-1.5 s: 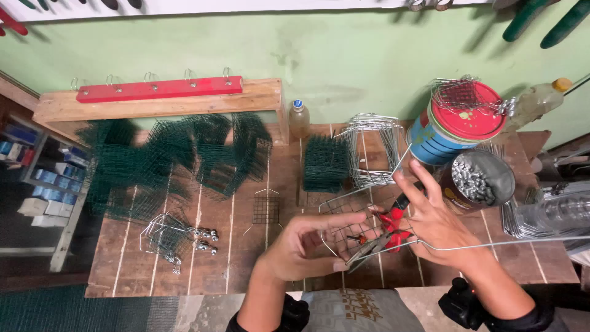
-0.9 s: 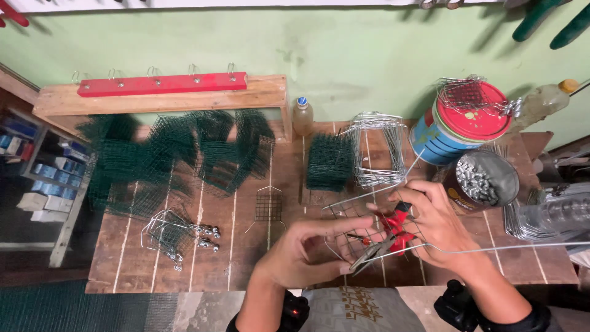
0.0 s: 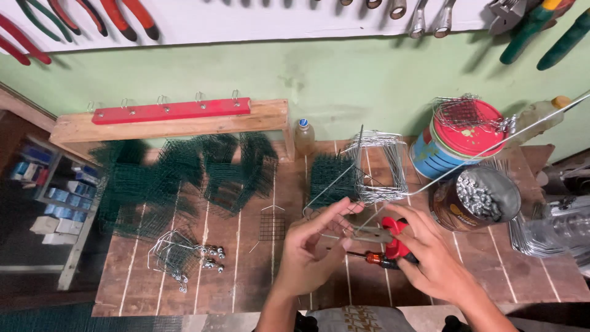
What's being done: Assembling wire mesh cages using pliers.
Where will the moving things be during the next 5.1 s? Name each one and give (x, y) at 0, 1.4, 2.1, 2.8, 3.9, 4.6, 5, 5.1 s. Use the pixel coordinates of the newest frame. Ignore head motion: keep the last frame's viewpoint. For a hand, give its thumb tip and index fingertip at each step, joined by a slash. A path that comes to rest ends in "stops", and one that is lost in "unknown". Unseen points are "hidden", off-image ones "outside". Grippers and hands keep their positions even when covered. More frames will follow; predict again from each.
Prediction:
red-handled pliers: (391, 237) (394, 243) (404, 245) (404, 240) (403, 247) (399, 245) (393, 247) (393, 247)
bent wire frame with mesh panel: (343, 208) (358, 206) (363, 211) (360, 208) (370, 211) (360, 208) (350, 206) (350, 206)
left hand: (350, 243)/(347, 197) (360, 243)/(353, 194) (363, 246)/(360, 194) (362, 241)/(356, 192) (370, 248)/(369, 197) (364, 242)/(358, 190) (352, 243)/(348, 190) (352, 244)/(349, 191)
right hand: (400, 261)/(390, 237) (411, 273)/(394, 249) (426, 272)/(397, 249) (422, 269)/(410, 254) (423, 271)/(412, 257) (416, 274)/(394, 244) (403, 276)/(385, 254) (405, 276)/(385, 254)

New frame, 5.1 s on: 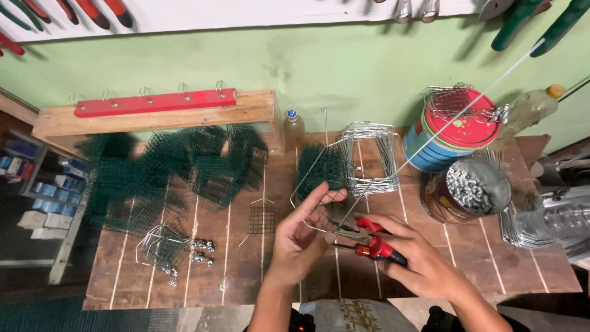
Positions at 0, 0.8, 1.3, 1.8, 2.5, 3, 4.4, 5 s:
red-handled pliers: (372, 240) (376, 239) (375, 240) (379, 243) (398, 191) (393, 190) (450, 163) (399, 227)
bent wire frame with mesh panel: (326, 199) (330, 198) (338, 199) (336, 201) (347, 204) (347, 213) (391, 209) (341, 152)
left hand: (328, 238)/(325, 184) (340, 235)/(331, 185) (342, 234)/(341, 187) (329, 208)/(309, 170) (332, 195)/(309, 175) (314, 191)/(313, 200) (359, 259)/(372, 217) (340, 210)/(324, 171)
right hand: (384, 269)/(364, 247) (386, 265)/(374, 248) (391, 267)/(373, 255) (400, 270)/(380, 249) (379, 219)/(380, 211) (372, 214)/(378, 213) (420, 182)/(419, 178) (395, 253)/(398, 242)

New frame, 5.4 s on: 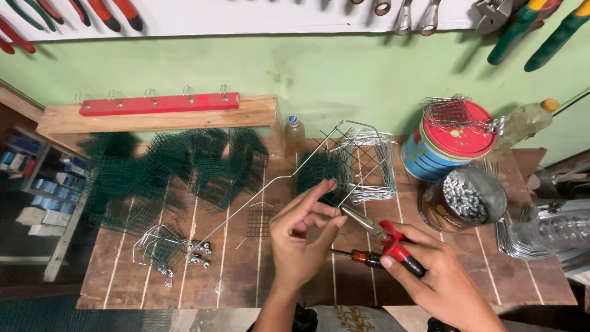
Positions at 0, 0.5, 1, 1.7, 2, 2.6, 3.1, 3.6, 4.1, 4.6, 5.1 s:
red-handled pliers: (387, 239) (383, 242) (375, 240) (373, 242) (372, 244) (372, 244) (378, 236) (374, 236) (371, 248) stops
bent wire frame with mesh panel: (346, 161) (339, 159) (339, 161) (342, 165) (339, 173) (341, 172) (358, 184) (372, 206) (367, 196) (374, 192) (365, 183)
left hand: (343, 220)/(326, 180) (337, 217)/(321, 179) (338, 217)/(320, 178) (337, 218)/(326, 179) (333, 221)/(327, 187) (328, 223)/(318, 187) (331, 247)/(326, 197) (331, 263)/(341, 212) (334, 258)/(336, 207) (340, 259)/(339, 211) (341, 249)/(333, 202)
right hand: (384, 263)/(389, 256) (379, 266)/(383, 257) (370, 262)/(372, 254) (371, 265)/(370, 254) (369, 267)/(365, 256) (368, 268)/(369, 258) (374, 253)/(377, 232) (379, 238)/(370, 211) (373, 257)/(380, 238) (372, 259)/(382, 238) (374, 254)/(380, 236)

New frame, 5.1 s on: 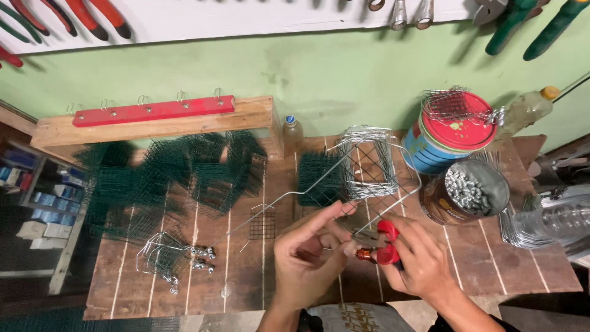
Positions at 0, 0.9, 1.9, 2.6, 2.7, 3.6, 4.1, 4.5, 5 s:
red-handled pliers: (383, 243) (386, 242) (437, 255) (472, 276) (477, 275) (545, 241) (514, 241) (475, 251) (457, 247)
bent wire frame with mesh panel: (371, 180) (365, 174) (413, 166) (477, 171) (479, 171) outside (583, 227) (538, 232) (497, 211)
left hand: (350, 248)/(339, 201) (349, 239)/(339, 202) (403, 240)/(393, 191) (454, 230)/(458, 194) (458, 231)/(462, 192) (554, 278)/(547, 210) (518, 287)/(527, 220) (470, 294)/(483, 230) (445, 272)/(459, 215)
right hand: (383, 251)/(388, 232) (390, 262)/(392, 240) (438, 284)/(440, 262) (471, 307)/(471, 297) (476, 311)/(475, 300) (535, 232)/(548, 220) (504, 241)/(501, 205) (470, 252)/(470, 229) (461, 247)/(461, 233)

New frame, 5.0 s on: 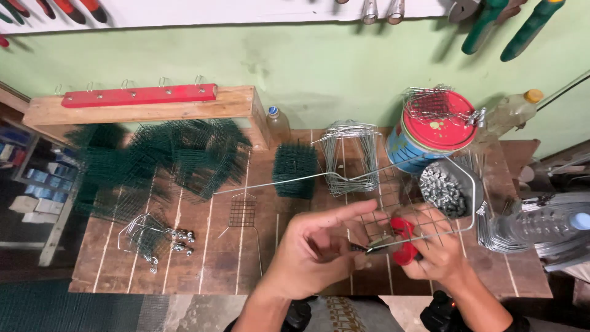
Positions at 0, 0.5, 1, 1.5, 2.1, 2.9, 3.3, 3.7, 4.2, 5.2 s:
red-handled pliers: (398, 241) (392, 226) (374, 215) (371, 211) (366, 217) (373, 201) (375, 208) (372, 210) (373, 210) (381, 199)
bent wire frame with mesh panel: (410, 203) (386, 158) (365, 143) (359, 142) (314, 145) (311, 152) (313, 159) (313, 160) (313, 161) (330, 165)
left hand: (357, 258)/(375, 205) (352, 218)/(354, 169) (340, 202)/(339, 157) (334, 198)/(339, 154) (327, 178)/(323, 150) (325, 181)/(324, 160) (325, 185)/(320, 165) (328, 187)/(323, 168) (328, 188)/(324, 167) (338, 203)/(336, 172)
right hand: (403, 241)/(402, 227) (396, 246)/(393, 230) (376, 237)/(370, 224) (375, 233)/(369, 229) (370, 242)/(367, 232) (371, 224)/(363, 213) (374, 234)/(373, 220) (370, 234)/(365, 218) (373, 236)/(371, 221) (387, 221)/(379, 195)

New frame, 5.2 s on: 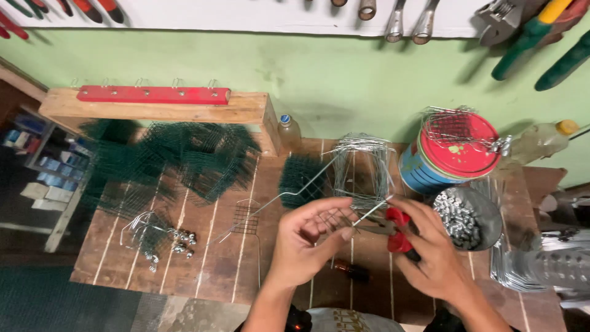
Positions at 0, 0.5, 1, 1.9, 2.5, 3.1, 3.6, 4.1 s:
red-handled pliers: (394, 230) (400, 234) (396, 235) (386, 246) (387, 234) (388, 238) (386, 243) (386, 236)
bent wire frame with mesh panel: (343, 192) (367, 217) (366, 219) (359, 213) (356, 208) (353, 203) (342, 198) (352, 207)
left hand: (348, 233)/(348, 200) (355, 270)/(364, 228) (348, 271)/(362, 226) (355, 268)/(359, 226) (354, 250)/(357, 217) (356, 243)/(352, 209) (353, 238)/(345, 204) (356, 253)/(352, 215)
right hand: (398, 253)/(392, 225) (404, 240)/(395, 220) (397, 239)/(393, 219) (382, 254)/(382, 240) (387, 246)/(382, 219) (389, 248)/(394, 234) (386, 252)/(386, 241) (388, 246)/(391, 232)

